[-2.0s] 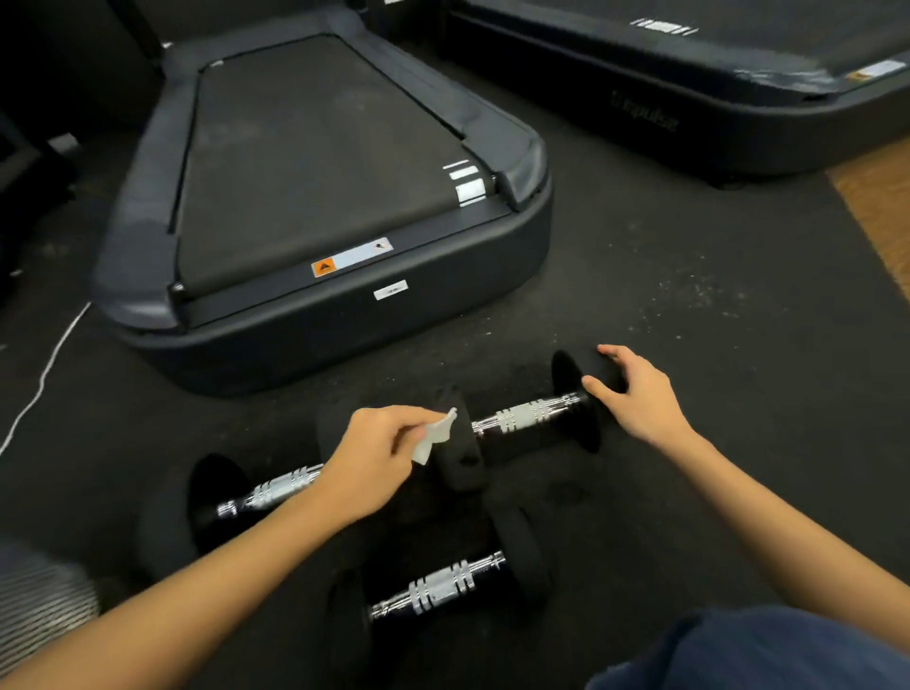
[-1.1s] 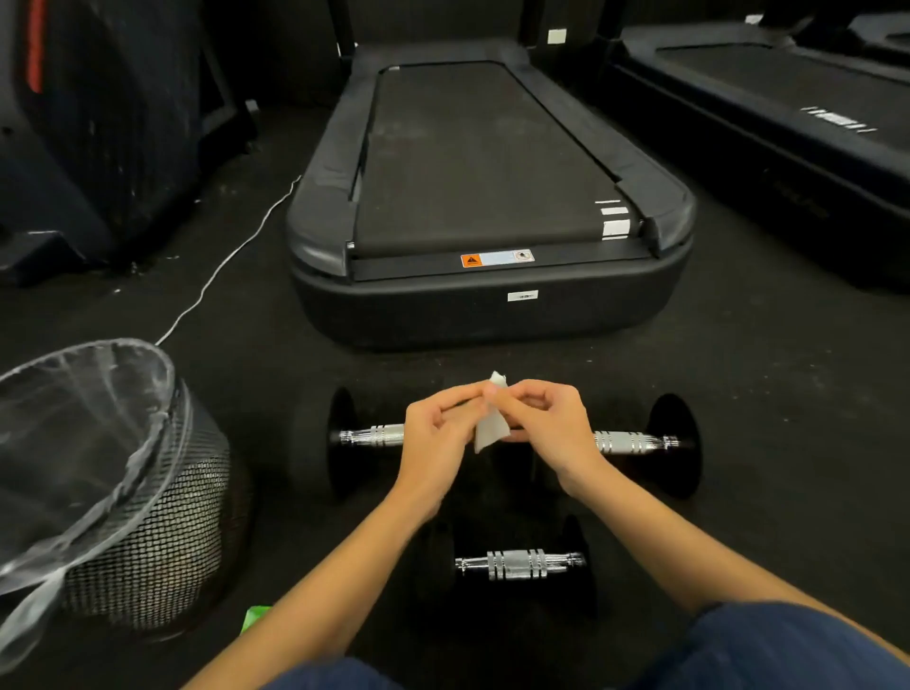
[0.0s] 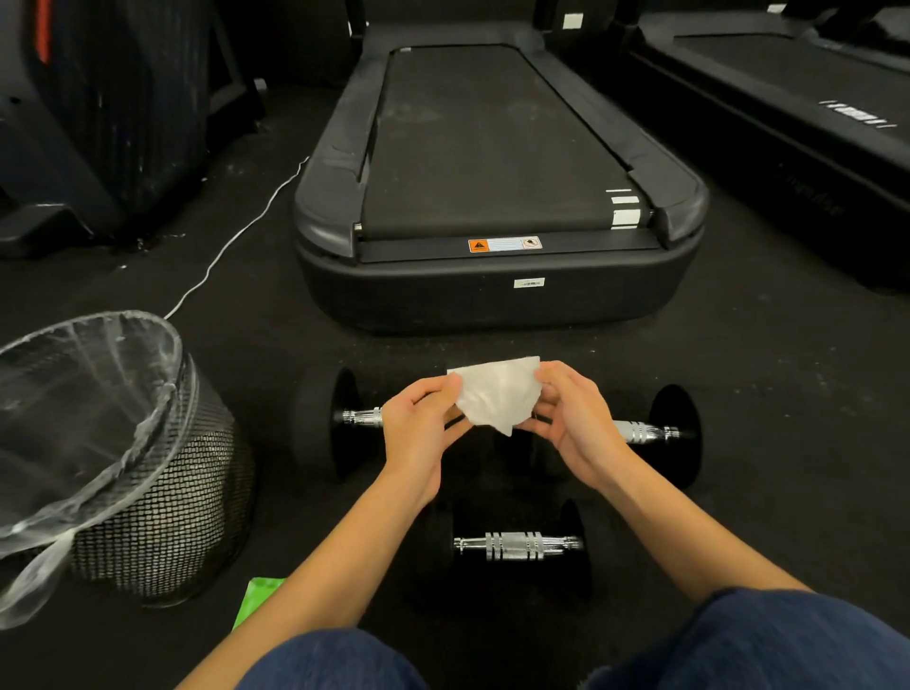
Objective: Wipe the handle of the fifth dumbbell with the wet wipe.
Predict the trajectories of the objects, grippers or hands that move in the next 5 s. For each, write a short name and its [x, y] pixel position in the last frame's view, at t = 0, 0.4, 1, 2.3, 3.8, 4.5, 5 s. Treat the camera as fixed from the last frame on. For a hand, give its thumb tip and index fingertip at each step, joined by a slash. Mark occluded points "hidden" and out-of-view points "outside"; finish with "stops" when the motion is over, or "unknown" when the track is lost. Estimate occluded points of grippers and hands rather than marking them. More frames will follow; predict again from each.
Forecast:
white wet wipe: [498, 393] [492, 398] [509, 388] [367, 401] [358, 419] [365, 428] [365, 422]
left hand: [457, 381]/[465, 379] [456, 393]/[442, 368] [486, 394]/[471, 370] [323, 393]/[320, 368] stops
right hand: [534, 372]/[517, 370] [505, 406]/[516, 367] [505, 395]/[521, 371] [377, 402]/[380, 404] [370, 437]/[338, 407] stops

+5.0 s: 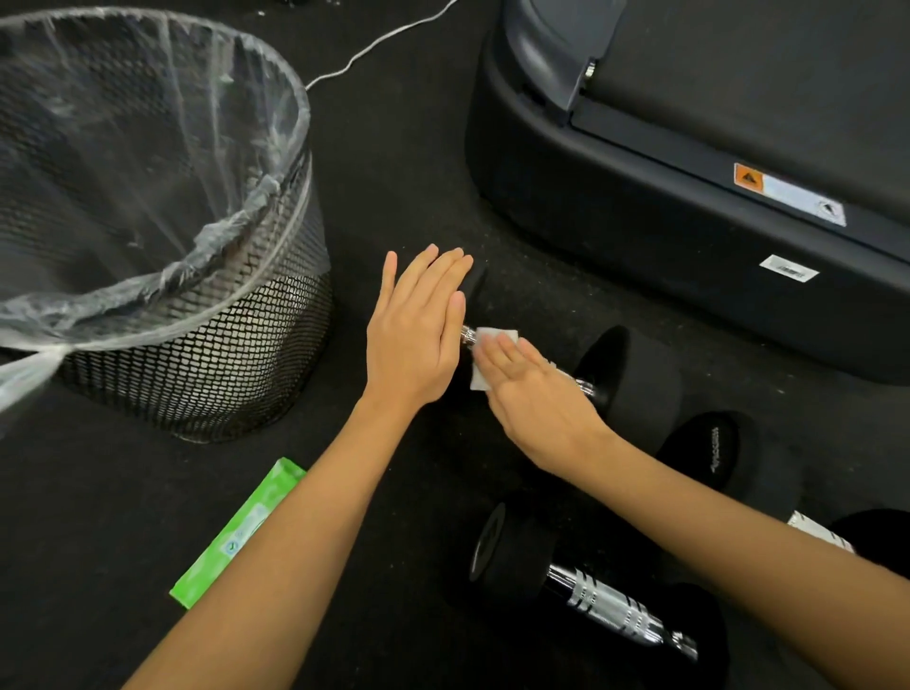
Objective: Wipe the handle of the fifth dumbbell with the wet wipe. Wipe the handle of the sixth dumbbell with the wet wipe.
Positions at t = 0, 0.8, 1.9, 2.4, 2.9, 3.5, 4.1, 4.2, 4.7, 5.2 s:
white wet wipe: [491, 354] [540, 378] hidden [492, 352] [484, 355] [514, 397] [554, 452] [652, 492] [616, 588] [550, 608]
left hand: [451, 287]/[461, 253] [453, 286]/[461, 252] [452, 289]/[460, 255] [455, 288]/[462, 254] [454, 288]/[461, 254] [453, 289]/[462, 255] [463, 297]/[470, 263] [462, 292]/[469, 261] [575, 584]/[576, 519] [540, 573]/[567, 521]
right hand: [486, 381]/[470, 324] [544, 391]/[546, 361] [500, 363]/[495, 321] [497, 385]/[472, 337] [473, 394]/[463, 349] [550, 434]/[562, 438] [561, 464]/[564, 478] [666, 477]/[628, 503] [610, 597]/[597, 582] [563, 639]/[545, 595]

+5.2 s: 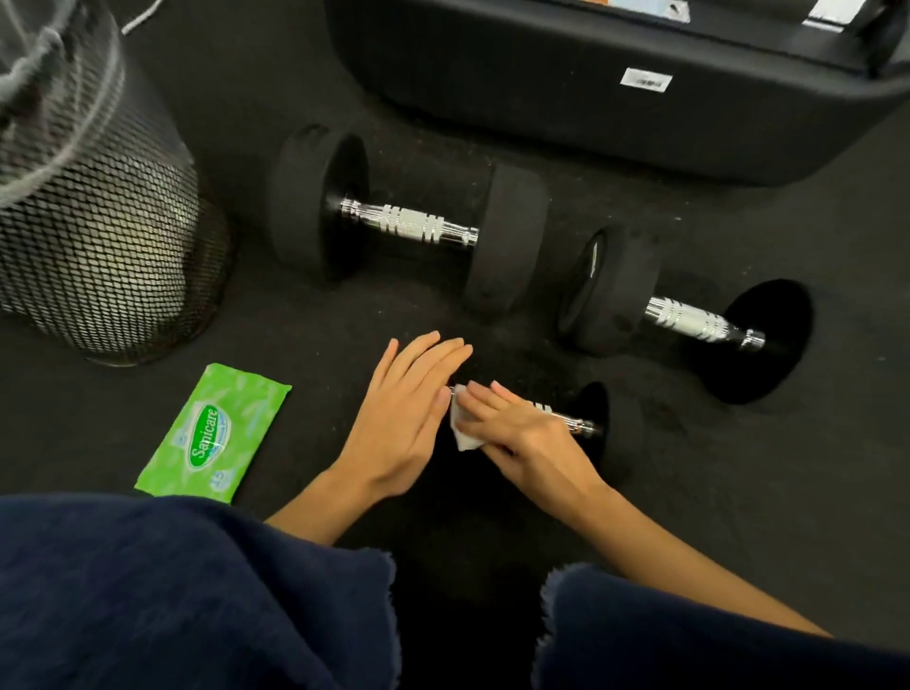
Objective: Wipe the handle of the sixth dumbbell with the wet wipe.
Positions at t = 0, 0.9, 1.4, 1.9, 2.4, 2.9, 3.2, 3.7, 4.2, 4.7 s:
white wet wipe: [465, 420] [460, 415] [459, 417] [460, 403] [460, 397] [457, 387] [458, 410] [526, 415] [558, 426] [557, 416]
left hand: [441, 385]/[464, 343] [445, 384]/[461, 344] [447, 385]/[461, 344] [449, 386]/[461, 343] [448, 397]/[459, 351] [448, 379]/[466, 341] [450, 366]/[468, 334] stops
right hand: [480, 440]/[459, 410] [477, 428]/[454, 389] [476, 448]/[458, 400] [472, 425]/[462, 380] [467, 405]/[456, 388] [466, 405]/[457, 379] [476, 437]/[459, 394] [541, 464]/[541, 407] [570, 480]/[583, 420] [570, 466]/[581, 417]

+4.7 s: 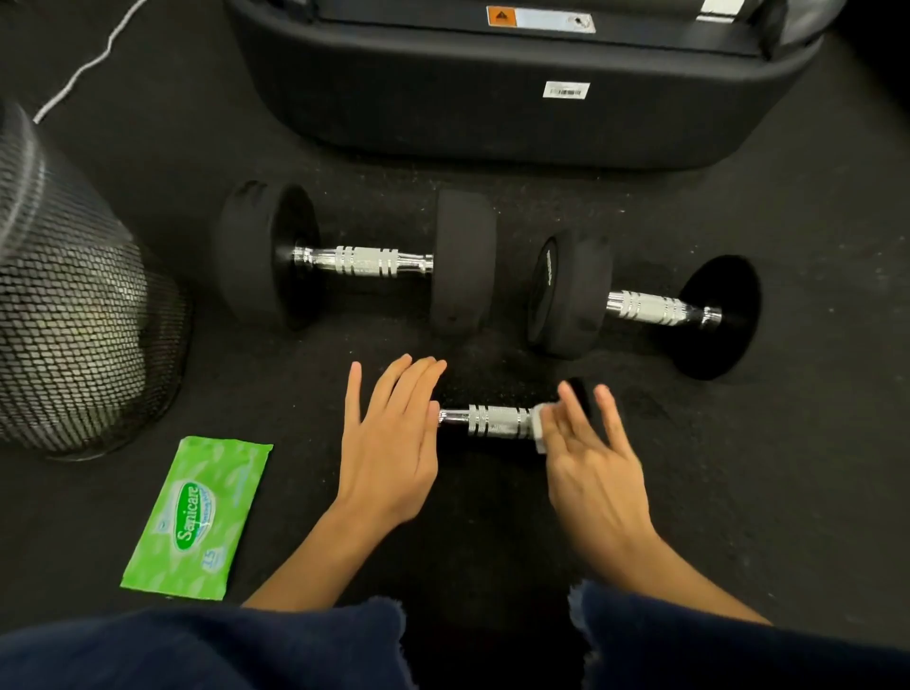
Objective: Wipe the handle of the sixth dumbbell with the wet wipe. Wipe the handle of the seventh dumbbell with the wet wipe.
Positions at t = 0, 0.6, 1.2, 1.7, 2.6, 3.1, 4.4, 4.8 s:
white wet wipe: [542, 427] [518, 434] [648, 350] [634, 325] [589, 312] [607, 309] [595, 298] [607, 308]
left hand: [429, 403]/[438, 362] [432, 404]/[440, 367] [506, 330]/[536, 321] [623, 237]/[617, 207] [618, 261]/[605, 236] [619, 255]/[606, 234] [617, 298]/[609, 247] [609, 300]/[605, 249]
right hand: [563, 474]/[564, 423] [541, 489]/[530, 428] [686, 345]/[658, 337] [642, 315]/[633, 313] [607, 321]/[605, 277] [623, 309]/[619, 288] [604, 328]/[595, 295] [629, 327]/[613, 298]

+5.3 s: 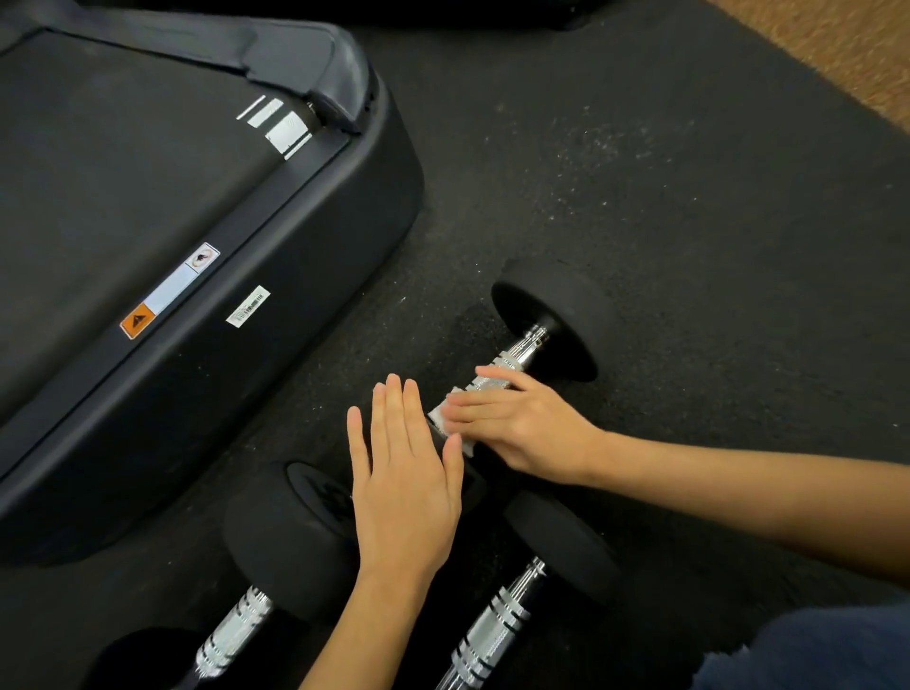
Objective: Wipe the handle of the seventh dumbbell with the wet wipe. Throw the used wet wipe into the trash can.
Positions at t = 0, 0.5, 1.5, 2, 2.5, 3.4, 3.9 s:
white wet wipe: [449, 418] [468, 408] [513, 363] [488, 379] [510, 369] [533, 440] [227, 553]
left hand: [445, 431]/[399, 391] [447, 432]/[401, 389] [447, 430]/[402, 390] [446, 429]/[401, 387] [445, 429]/[399, 385] [430, 432]/[409, 380] [214, 597]/[229, 573]
right hand: [485, 431]/[451, 424] [502, 402]/[466, 392] [503, 421]/[516, 349] [477, 399]/[491, 354] [505, 436]/[515, 359] [549, 414]/[516, 415] [229, 499]/[207, 531]

